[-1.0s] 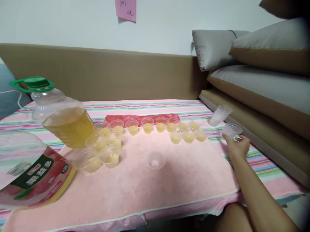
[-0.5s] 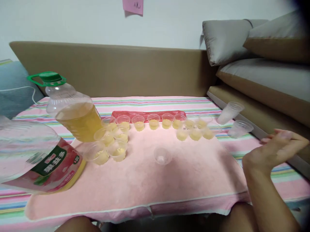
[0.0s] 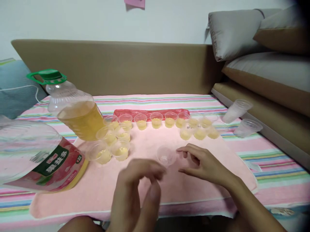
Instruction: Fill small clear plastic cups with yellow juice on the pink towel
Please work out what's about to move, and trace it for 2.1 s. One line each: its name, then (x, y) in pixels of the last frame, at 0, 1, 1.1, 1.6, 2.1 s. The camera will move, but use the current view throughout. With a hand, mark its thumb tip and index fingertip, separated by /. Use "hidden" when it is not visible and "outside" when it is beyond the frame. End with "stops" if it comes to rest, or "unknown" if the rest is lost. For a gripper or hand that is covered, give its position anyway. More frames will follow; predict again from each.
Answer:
left hand: (144, 184)/(144, 172) (161, 163)/(151, 147) stops
right hand: (179, 168)/(178, 153) (174, 167)/(172, 145) (175, 166)/(172, 145) (174, 162)/(173, 148) (173, 161)/(172, 148)

